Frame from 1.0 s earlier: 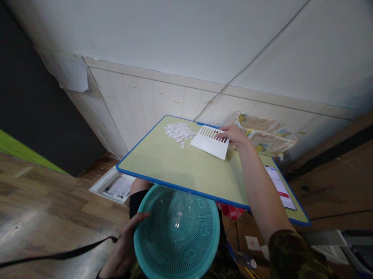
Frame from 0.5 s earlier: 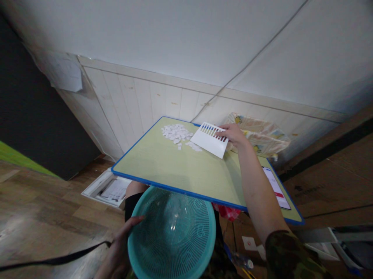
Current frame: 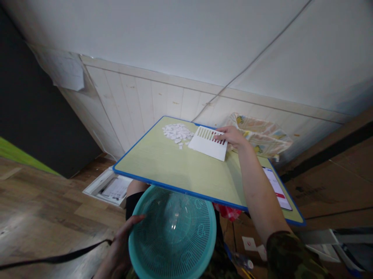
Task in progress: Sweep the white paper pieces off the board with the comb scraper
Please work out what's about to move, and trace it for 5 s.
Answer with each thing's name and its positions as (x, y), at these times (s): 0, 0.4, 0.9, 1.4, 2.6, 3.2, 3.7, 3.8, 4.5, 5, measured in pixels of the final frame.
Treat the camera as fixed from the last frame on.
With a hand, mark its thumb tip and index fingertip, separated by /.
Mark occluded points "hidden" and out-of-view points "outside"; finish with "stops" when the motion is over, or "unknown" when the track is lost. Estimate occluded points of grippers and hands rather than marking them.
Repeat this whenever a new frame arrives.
white slotted comb scraper: (209, 143) (200, 142) (207, 143) (203, 140) (196, 144) (196, 153) (194, 168) (193, 170) (193, 149) (191, 169)
teal plastic colander: (173, 231) (172, 232) (172, 233) (172, 233) (170, 230) (168, 225) (169, 224) (169, 224) (167, 222) (167, 222)
left hand: (149, 217)/(149, 218) (147, 217)/(150, 218) (147, 217)/(149, 217) (148, 216)/(149, 217) (147, 216)/(150, 215) (142, 214)/(146, 215) (141, 213)/(146, 214) (142, 212)/(146, 213) (139, 213)/(142, 212) (139, 213)/(142, 213)
right hand: (215, 139)/(213, 134) (205, 137)/(203, 133) (211, 138)/(209, 133) (208, 136)/(206, 133) (201, 140)/(199, 134) (202, 149)/(200, 143) (201, 163)/(196, 156) (201, 165)/(195, 159) (197, 146)/(197, 141) (199, 164)/(193, 159)

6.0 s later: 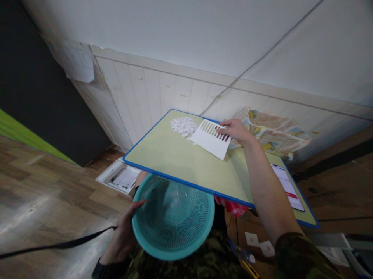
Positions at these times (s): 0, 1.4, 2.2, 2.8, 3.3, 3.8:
white slotted comb scraper: (211, 139) (221, 150) (220, 153) (221, 155) (223, 152) (213, 158)
right hand: (217, 132)/(216, 130) (222, 140)/(216, 136) (222, 143)/(216, 140) (223, 145)/(217, 143) (224, 143)/(218, 141) (214, 148)/(208, 147)

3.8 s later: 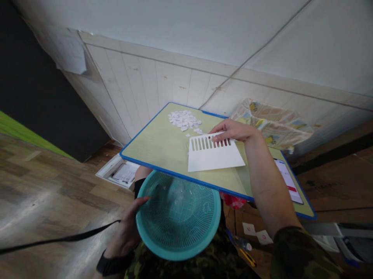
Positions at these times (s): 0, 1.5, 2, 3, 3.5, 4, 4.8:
white slotted comb scraper: (214, 153) (219, 147) (216, 142) (207, 150) (205, 155) (219, 138) (216, 131)
right hand: (214, 142)/(208, 141) (222, 137)/(218, 135) (219, 133)/(216, 130) (210, 140)/(205, 137) (208, 145)/(202, 142) (229, 135)/(225, 128) (222, 125)/(222, 122)

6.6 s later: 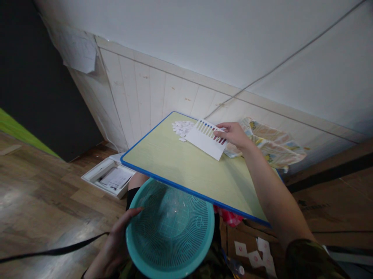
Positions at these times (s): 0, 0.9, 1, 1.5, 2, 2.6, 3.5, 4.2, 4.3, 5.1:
white slotted comb scraper: (206, 139) (204, 138) (203, 138) (204, 139) (206, 138) (203, 139) hidden (199, 138) (200, 139) (189, 144)

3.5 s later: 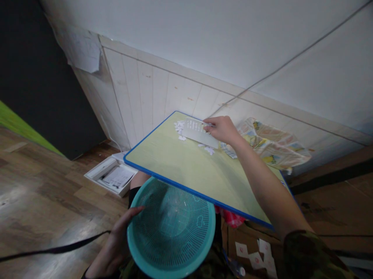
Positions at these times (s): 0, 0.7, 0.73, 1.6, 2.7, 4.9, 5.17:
white slotted comb scraper: hidden (201, 138) (203, 138) (191, 144) (201, 168) (204, 177) (210, 181)

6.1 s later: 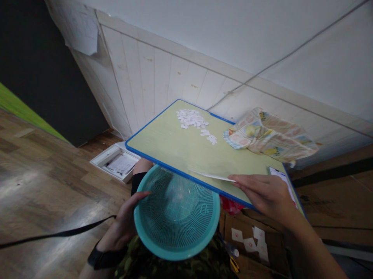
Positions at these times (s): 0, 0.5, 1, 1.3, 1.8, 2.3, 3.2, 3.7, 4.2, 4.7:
white slotted comb scraper: (215, 177) (216, 185) (205, 171) (203, 180) (199, 157) (202, 175) (203, 180) (205, 179) (191, 157) (196, 175)
teal plastic colander: (177, 211) (178, 211) (175, 209) (174, 208) (172, 206) stops
left hand: (153, 195)/(155, 195) (153, 195)/(156, 195) (150, 194)/(154, 192) (148, 194)/(153, 193) (147, 192)/(152, 192) stops
right hand: (242, 186)/(230, 180) (246, 197)/(235, 186) (231, 183)/(220, 176) (234, 192)/(221, 183) (222, 165)/(212, 160) (231, 186)/(218, 178) (233, 191)/(220, 182) (234, 187)/(221, 180) (215, 166)/(202, 160) (225, 184)/(211, 177)

